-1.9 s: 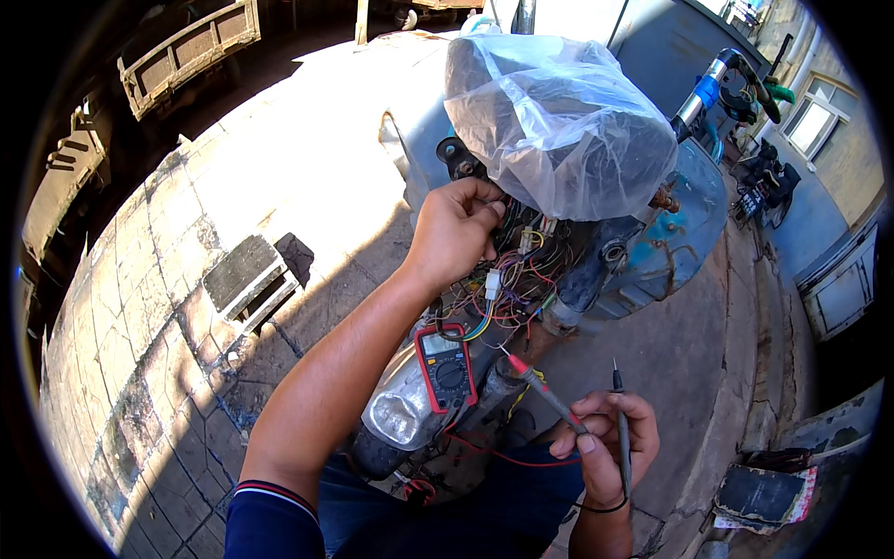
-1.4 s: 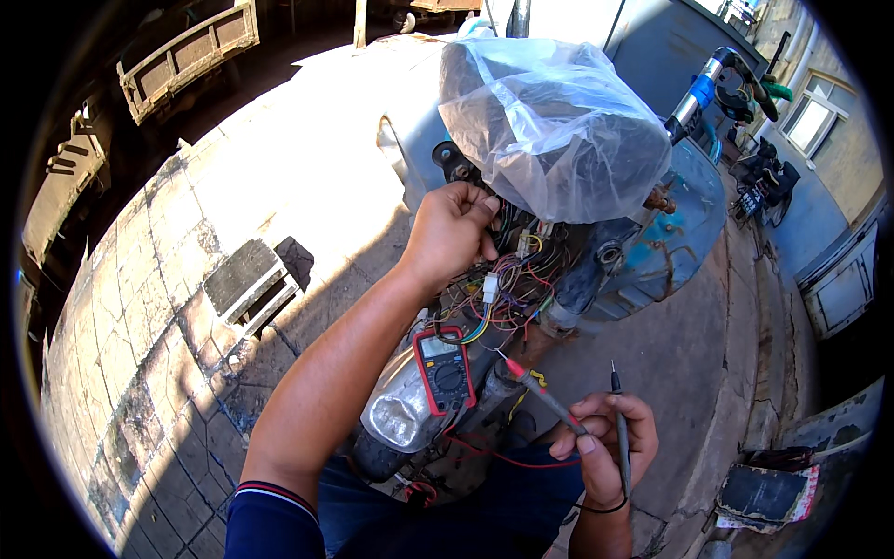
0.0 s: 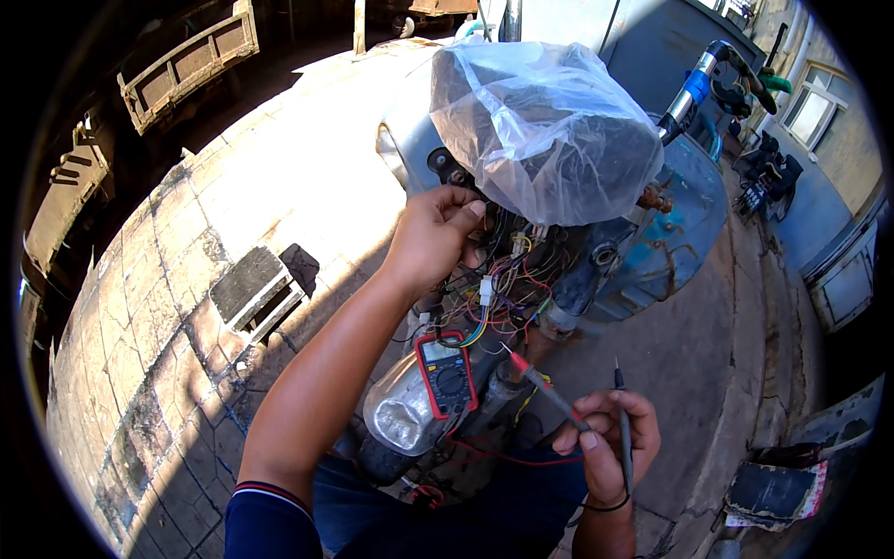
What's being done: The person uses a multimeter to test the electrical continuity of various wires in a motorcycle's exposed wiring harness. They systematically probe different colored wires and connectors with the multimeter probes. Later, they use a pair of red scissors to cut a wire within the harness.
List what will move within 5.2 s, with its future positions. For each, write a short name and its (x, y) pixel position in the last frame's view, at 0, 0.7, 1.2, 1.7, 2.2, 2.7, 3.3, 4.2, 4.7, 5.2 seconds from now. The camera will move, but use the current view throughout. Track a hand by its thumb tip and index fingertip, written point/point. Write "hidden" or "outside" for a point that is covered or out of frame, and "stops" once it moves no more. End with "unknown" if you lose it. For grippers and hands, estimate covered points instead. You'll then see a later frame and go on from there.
red multimeter probe: (548, 390) (453, 313) (423, 259) (441, 257) (440, 255) (435, 287) (430, 325) (537, 267) (539, 268) (541, 274)
black multimeter probe: (624, 432) (528, 403) (527, 294) (541, 265) (549, 275) (499, 306) (461, 366) (420, 239) (411, 234) (406, 237)
left hand: (479, 209)/(481, 213) (457, 299)/(466, 276) (433, 232)/(447, 228) (459, 227)/(479, 212) (462, 226)/(479, 217) (443, 266)/(459, 258) (418, 308)/(437, 290) (427, 231)/(432, 206) (425, 221)/(432, 206) (419, 222)/(427, 205)
right hand: (589, 435)/(615, 390) (477, 409)/(512, 337) (496, 268)/(508, 238) (509, 246)/(520, 223) (513, 251)/(523, 232) (499, 281)/(501, 238) (450, 379)/(419, 357) (524, 278)/(535, 254) stops

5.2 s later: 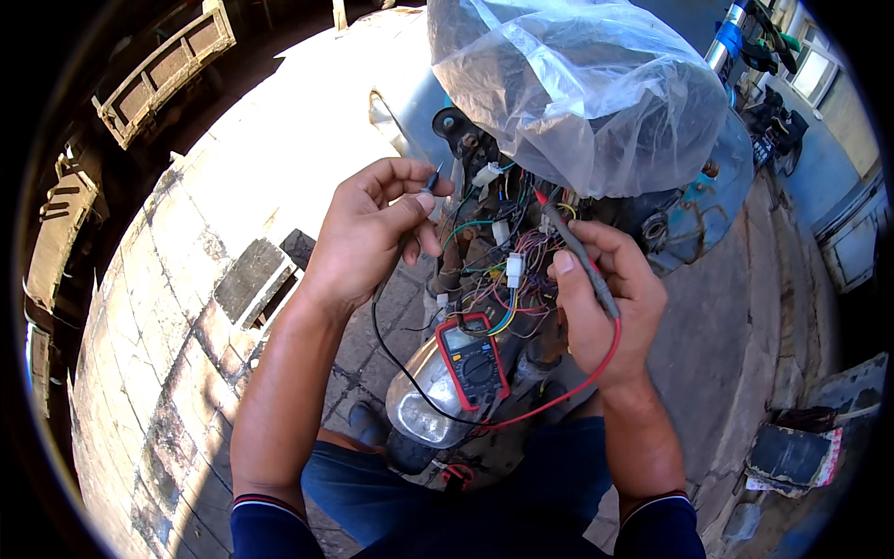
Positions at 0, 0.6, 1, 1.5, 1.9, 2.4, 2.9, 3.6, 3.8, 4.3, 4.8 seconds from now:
red multimeter probe: (577, 250) (565, 239) (566, 236) (573, 238) (563, 244) (566, 238) (569, 236) stops
black multimeter probe: (413, 218) (449, 242) (451, 235) stops
left hand: (428, 198)/(434, 178) (488, 197)/(498, 181) (487, 190)/(498, 183) (481, 187)/(494, 183) (488, 189)/(501, 185) (491, 192)/(500, 186) (492, 193)/(503, 186) (486, 190)/(501, 178) stops
right hand: (564, 257)/(571, 232) (551, 239)/(558, 218) (554, 235)/(560, 214) (561, 238)/(565, 218) (551, 244)/(554, 218) (553, 241)/(556, 214) (558, 241)/(561, 213) stops

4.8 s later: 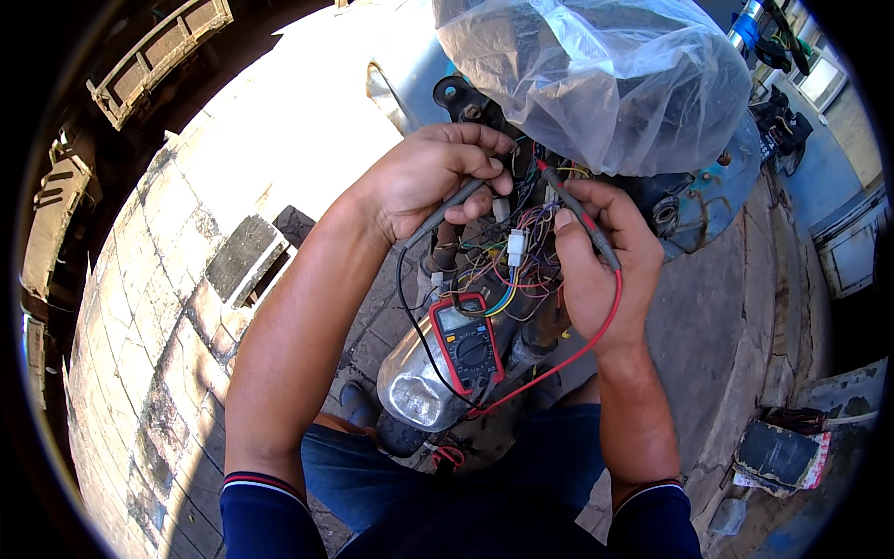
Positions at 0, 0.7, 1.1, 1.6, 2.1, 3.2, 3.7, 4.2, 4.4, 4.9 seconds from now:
red multimeter probe: (578, 212) (580, 212) (582, 214) (583, 221) (590, 229) (522, 196) (523, 190) (523, 185) (594, 223) (583, 222)
black multimeter probe: (447, 207) (425, 223) (425, 223) (418, 225) (410, 227) (407, 238) (411, 235) (408, 242) (412, 235) (408, 234)
left hand: (489, 166)/(507, 153) (464, 181)/(478, 159) (465, 184)/(470, 150) (477, 206)/(482, 155) (467, 200)/(476, 177) (454, 207)/(484, 180) (457, 200)/(487, 180) (458, 199)/(478, 185) (458, 194)/(482, 181) (453, 190)/(477, 176)
right hand: (569, 216)/(571, 187) (570, 217)/(572, 189) (570, 219)/(573, 192) (570, 228)/(573, 198) (572, 237)/(577, 201) (516, 214)/(509, 153) (514, 208)/(511, 141) (511, 205)/(511, 145) (561, 218)/(574, 159) (578, 228)/(579, 202)

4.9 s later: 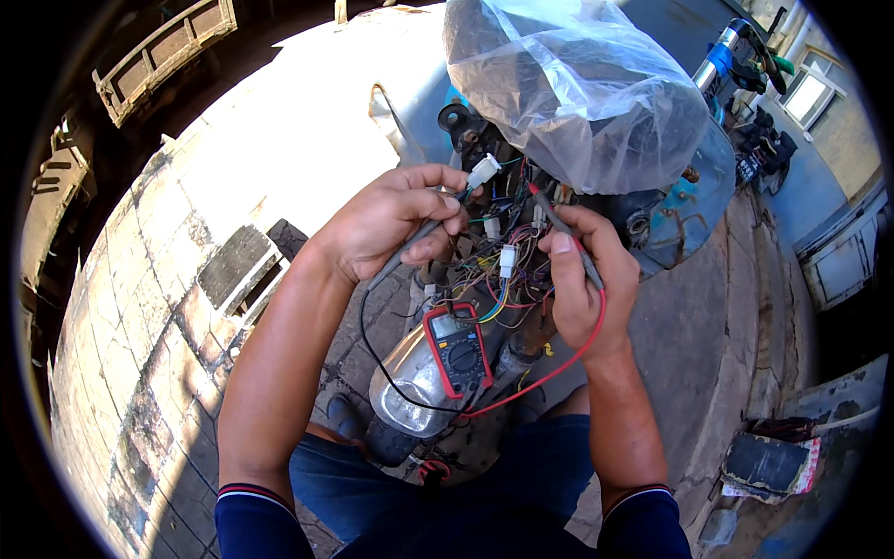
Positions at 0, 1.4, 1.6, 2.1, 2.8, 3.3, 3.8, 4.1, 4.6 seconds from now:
red multimeter probe: (567, 235) hidden (566, 231) (541, 216) (543, 218) (570, 242) (564, 233) stops

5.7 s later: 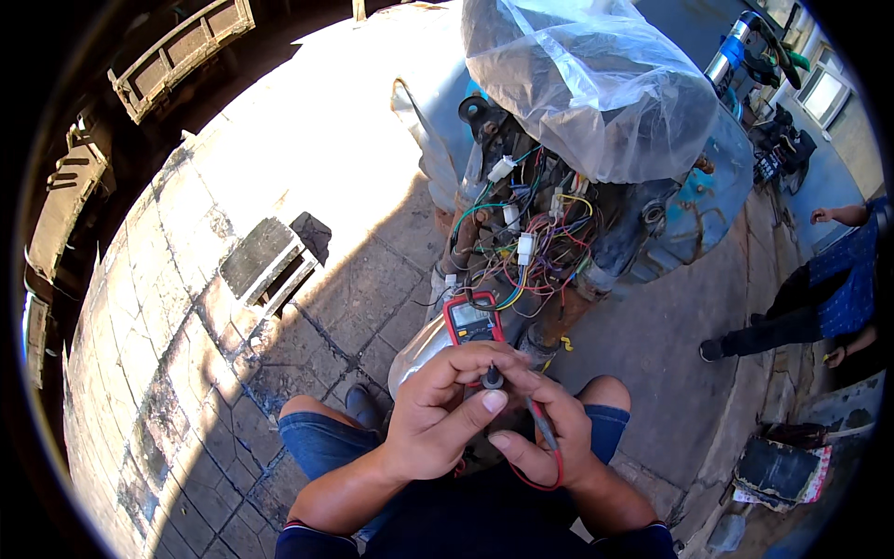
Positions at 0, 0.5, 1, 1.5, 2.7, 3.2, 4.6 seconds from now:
red multimeter probe: (538, 416) (563, 417) (534, 443) (509, 448) (518, 398) (515, 342) (513, 294)
black multimeter probe: (492, 380) (560, 437) (522, 452) (499, 436) (530, 423) (507, 336) (520, 296)
white connector with green and black wires: (501, 169) (501, 169) (499, 160) (485, 156) (497, 168) (494, 168) (502, 165)
left hand: (499, 398)/(514, 358) (476, 189)/(473, 174) (495, 176)/(481, 173) (474, 174)/(467, 173) (437, 244)/(443, 228) (437, 245)/(438, 238) (484, 277)/(482, 282)
right hand: (504, 426)/(515, 378) (550, 443)/(550, 425) (533, 459)/(522, 442) (512, 451)/(501, 437) (522, 430)/(502, 390) (489, 316)/(473, 308) (497, 279)/(495, 271)

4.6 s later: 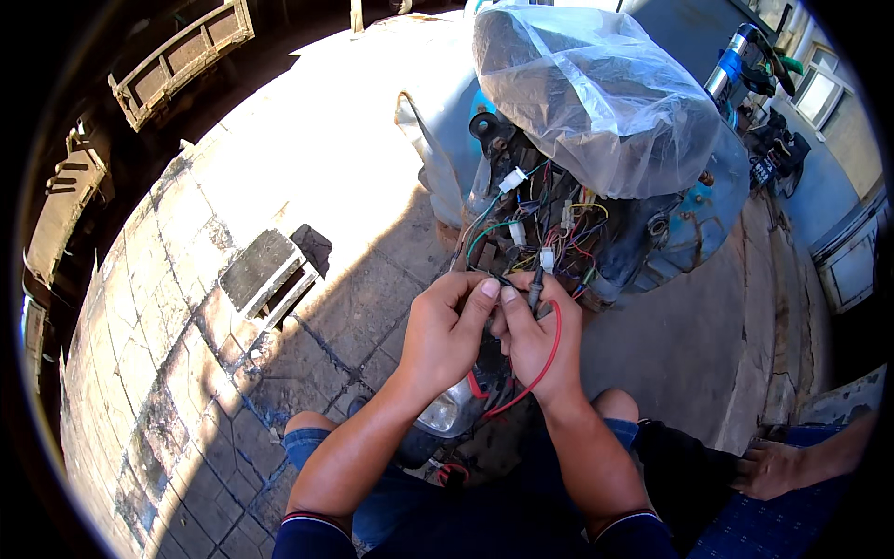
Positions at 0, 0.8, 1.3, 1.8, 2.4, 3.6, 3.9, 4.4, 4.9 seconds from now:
red multimeter probe: (522, 306) (521, 300) (527, 315) (532, 331) (549, 329) (564, 414) (554, 408) (521, 352) (509, 349)
black multimeter probe: (529, 307) (533, 311) (542, 340) (543, 330) (557, 329) (566, 393) (553, 388) (507, 322) (495, 329)
left hand: (495, 290)/(492, 295) (474, 254)/(489, 273) (428, 255)/(451, 266) (512, 322)/(498, 324) (408, 358)/(399, 384) (486, 267)/(485, 256) (487, 270)/(488, 256) (488, 278)/(497, 271) (485, 281)/(499, 280)
right hand: (507, 291)/(504, 284) (518, 294)/(509, 300) (531, 312)/(515, 307) (524, 322)/(513, 308) (536, 313)/(529, 301) (555, 395)/(561, 350) (538, 400)/(550, 359) (503, 334)/(513, 318) (493, 334)/(501, 322)

